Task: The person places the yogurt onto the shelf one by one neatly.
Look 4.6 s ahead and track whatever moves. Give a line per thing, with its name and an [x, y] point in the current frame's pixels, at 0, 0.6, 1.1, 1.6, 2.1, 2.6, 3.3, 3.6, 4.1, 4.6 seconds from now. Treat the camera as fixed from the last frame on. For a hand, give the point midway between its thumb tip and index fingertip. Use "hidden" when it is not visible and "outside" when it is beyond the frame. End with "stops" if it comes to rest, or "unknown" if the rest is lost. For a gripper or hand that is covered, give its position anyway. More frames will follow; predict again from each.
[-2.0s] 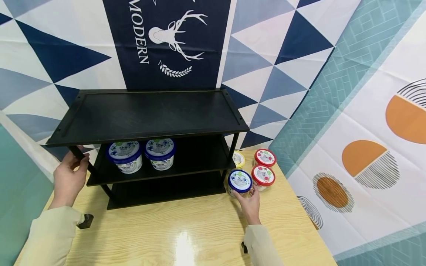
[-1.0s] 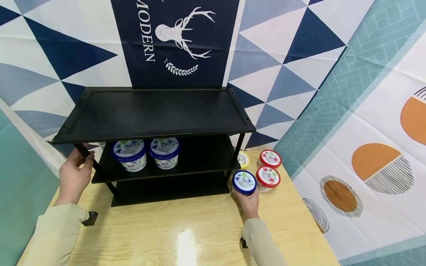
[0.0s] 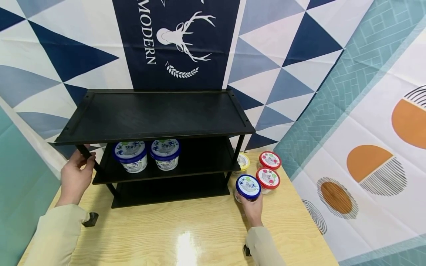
yogurt tub with blue lid: [248, 188] [259, 183] [259, 179] [254, 175] [246, 172] [238, 170] [230, 164] [225, 160] [221, 157] [217, 155]
right hand: [254, 190] [265, 185] [266, 180] [261, 177] [252, 176] [245, 174] [236, 166] [232, 162] [227, 158] [223, 156]

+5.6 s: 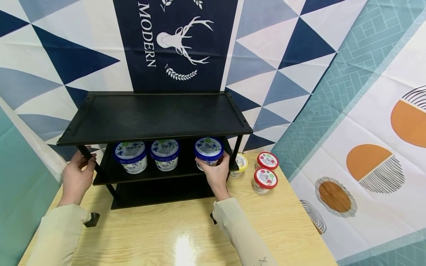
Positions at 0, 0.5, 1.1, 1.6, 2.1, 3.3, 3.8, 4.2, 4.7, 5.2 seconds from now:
yogurt tub with blue lid: [208, 152] [206, 152] [204, 152] [201, 151] [200, 152] stops
right hand: [215, 153] [214, 152] [211, 152] [209, 151] [208, 151] [207, 150] [206, 150] [206, 151] [212, 152] [226, 152]

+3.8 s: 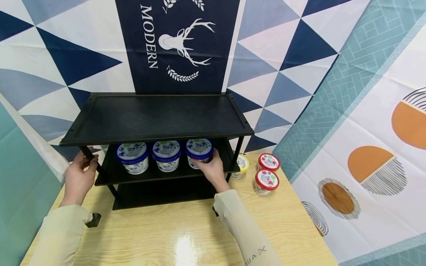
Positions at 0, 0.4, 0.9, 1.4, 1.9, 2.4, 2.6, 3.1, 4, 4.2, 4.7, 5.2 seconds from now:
right hand: [207, 151] [207, 152] [213, 153] [227, 153] [245, 153] [258, 158] [261, 160] [269, 168] [276, 184] [275, 185] [274, 186] [270, 184]

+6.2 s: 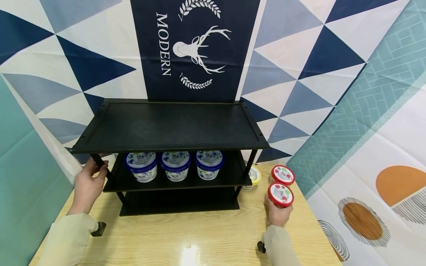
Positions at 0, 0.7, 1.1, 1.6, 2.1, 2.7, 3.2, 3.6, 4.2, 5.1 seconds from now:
yogurt tub with red lid: [280, 197] [280, 197] [281, 194] [286, 186] [292, 174] [306, 168] [324, 165] [319, 158] [279, 147] [225, 132]
right hand: [286, 200] [286, 200] [287, 195] [292, 185] [296, 173] [305, 162] [312, 154] [303, 145] [273, 136] [232, 126]

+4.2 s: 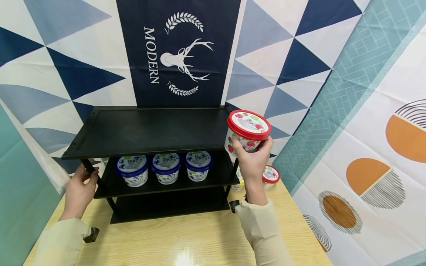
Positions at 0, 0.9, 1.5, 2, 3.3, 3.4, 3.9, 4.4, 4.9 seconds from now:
yogurt tub with red lid: [248, 132] [210, 126] [190, 123] [168, 120] [123, 119] [123, 119] [123, 120] stops
right hand: [254, 133] [217, 126] [198, 123] [176, 119] [132, 116] [132, 115] [133, 117] [133, 119] [154, 119]

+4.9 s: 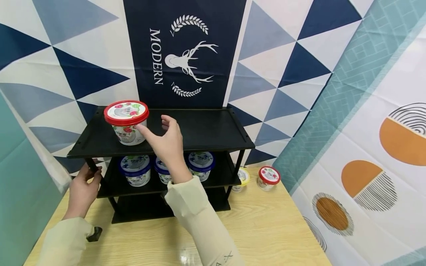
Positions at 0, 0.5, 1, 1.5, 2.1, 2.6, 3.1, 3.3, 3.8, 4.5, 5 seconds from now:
right hand: [159, 119] [200, 125] [234, 134] [268, 146] [291, 173] [288, 188] [283, 191] [282, 190] [279, 187] [279, 186] [279, 182]

